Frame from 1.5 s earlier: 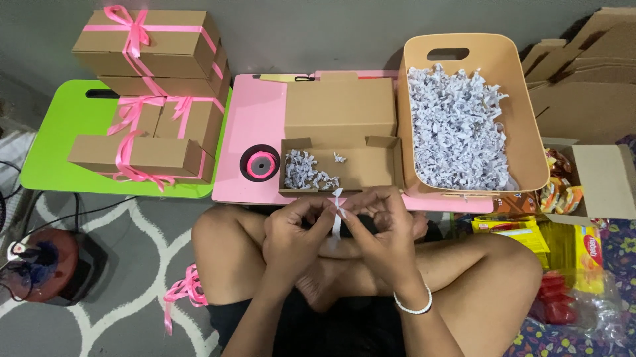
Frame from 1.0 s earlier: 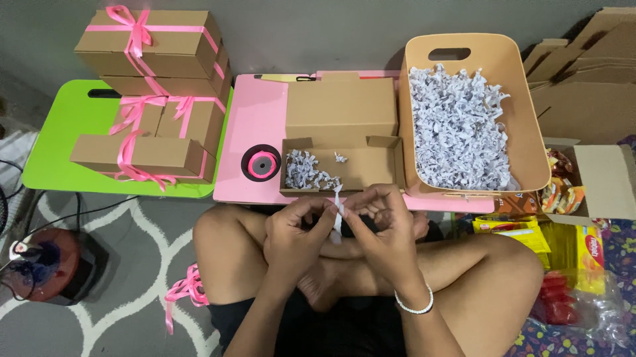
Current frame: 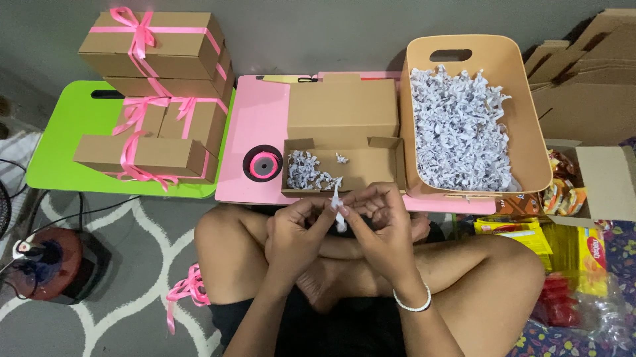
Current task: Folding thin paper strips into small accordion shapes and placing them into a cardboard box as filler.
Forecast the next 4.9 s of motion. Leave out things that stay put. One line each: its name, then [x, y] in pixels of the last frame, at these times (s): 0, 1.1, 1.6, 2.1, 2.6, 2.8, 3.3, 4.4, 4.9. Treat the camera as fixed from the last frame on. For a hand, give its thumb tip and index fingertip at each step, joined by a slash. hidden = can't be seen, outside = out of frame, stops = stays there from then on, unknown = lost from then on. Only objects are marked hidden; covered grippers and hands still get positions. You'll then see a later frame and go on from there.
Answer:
right hand: [343, 209]/[362, 197] [348, 209]/[374, 203] [344, 208]/[373, 205] [345, 210]/[370, 215] [344, 211]/[368, 203] [342, 210]/[368, 212] [347, 209]/[369, 203] [342, 208]/[371, 196] [345, 208]/[370, 203]

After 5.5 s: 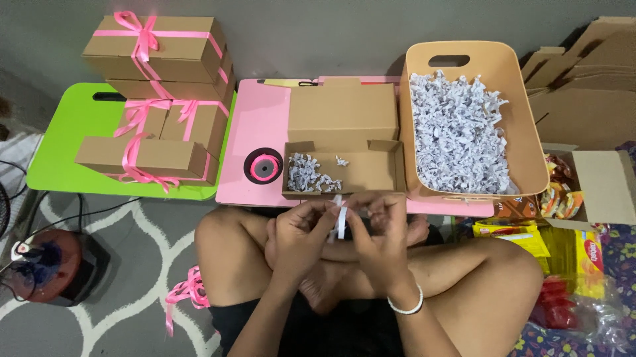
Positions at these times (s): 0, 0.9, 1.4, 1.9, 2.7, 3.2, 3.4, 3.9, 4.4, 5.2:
white paper strips: [341, 217] [341, 216] [339, 219] [339, 251] outside outside outside outside outside outside
left hand: [338, 210]/[340, 210] [337, 210]/[341, 212] [336, 212]/[338, 214] [334, 240]/[337, 244] outside outside outside outside outside outside
right hand: [347, 210]/[371, 212] [347, 213]/[374, 210] [344, 216]/[370, 207] [351, 252]/[377, 245] outside outside outside outside outside outside

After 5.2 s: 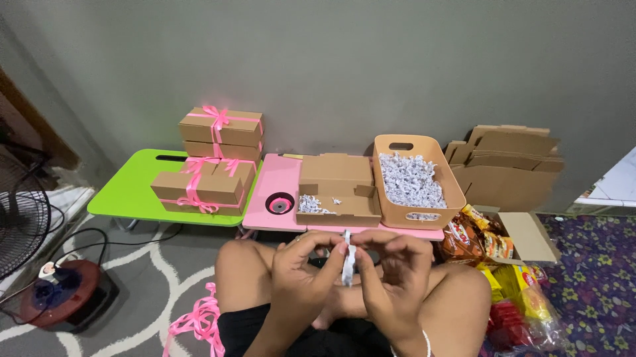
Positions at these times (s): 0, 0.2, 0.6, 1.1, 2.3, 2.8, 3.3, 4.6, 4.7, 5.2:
white paper strips: [349, 260] [352, 247] [351, 227] [352, 234] [343, 229] [346, 229] [341, 230] [349, 235] stops
left hand: [343, 246]/[346, 251] [343, 235]/[346, 234] [341, 219]/[344, 221] [343, 222]/[346, 222] [339, 218]/[343, 221] [340, 218]/[343, 220] [338, 216]/[343, 215] [347, 222]/[349, 223] [346, 223]/[349, 222] [337, 215]/[341, 216]
right hand: [361, 253]/[387, 248] [361, 242]/[384, 239] [359, 224]/[370, 221] [361, 227]/[373, 224] [353, 225]/[371, 222] [355, 222]/[374, 227] [352, 226]/[371, 235] [361, 229]/[381, 237] [362, 228]/[381, 237] [363, 233]/[371, 233]

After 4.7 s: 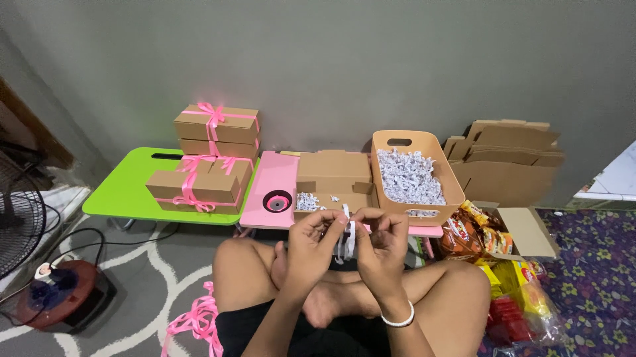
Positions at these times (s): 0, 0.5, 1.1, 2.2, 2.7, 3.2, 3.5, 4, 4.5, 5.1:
white paper strips: [348, 234] [347, 235] [352, 233] [381, 196] [331, 182] hidden hidden hidden hidden hidden
left hand: [344, 218]/[347, 218] [334, 211]/[339, 212] [346, 221]/[350, 227] [354, 218]/[362, 208] [312, 185]/[329, 174] [361, 174]/[350, 164] [355, 195]/[347, 174] [345, 169]/[346, 163] [325, 164]/[325, 160] [362, 167]/[363, 161]
right hand: [360, 224]/[379, 232] [361, 229]/[369, 228] [362, 227]/[378, 231] [393, 154]/[391, 173] [340, 168]/[333, 159] [354, 140]/[350, 132] [367, 150]/[342, 148] [405, 134]/[402, 136] [431, 164]/[430, 166] [418, 160]/[416, 159]

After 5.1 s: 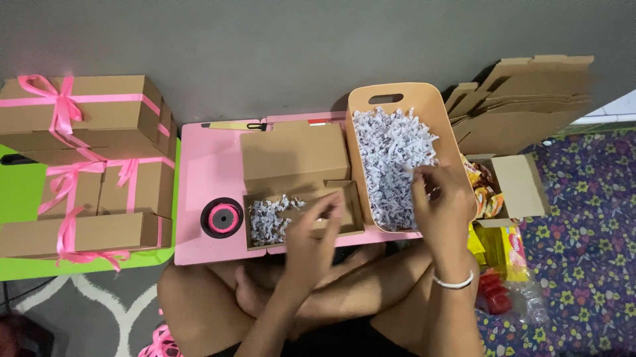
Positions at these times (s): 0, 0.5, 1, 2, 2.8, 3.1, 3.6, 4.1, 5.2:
crumpled white paper piece: hidden hidden hidden hidden [326, 225] [313, 219] [295, 210] [282, 203] hidden
left hand: [339, 210]/[339, 195] [422, 256]/[390, 185] [290, 264]/[275, 181] [273, 210]/[243, 187] [308, 210]/[335, 169] [334, 302]/[335, 217] [215, 199]/[239, 172] [272, 215]/[269, 210] [245, 203]/[240, 193]
right hand: [419, 174]/[416, 170] [433, 231]/[376, 196] [306, 248]/[301, 214] [437, 140]/[431, 128] [351, 239]/[327, 209] [365, 201]/[343, 176] [293, 245]/[279, 222] [291, 220]/[275, 195] [439, 154]/[422, 140]

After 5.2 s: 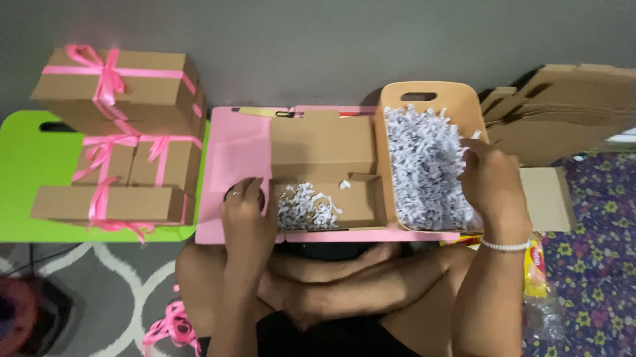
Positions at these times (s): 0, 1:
left hand: [271, 192]/[267, 181] [296, 209]/[295, 206]
right hand: [472, 161]/[455, 145] [498, 137]/[486, 133]

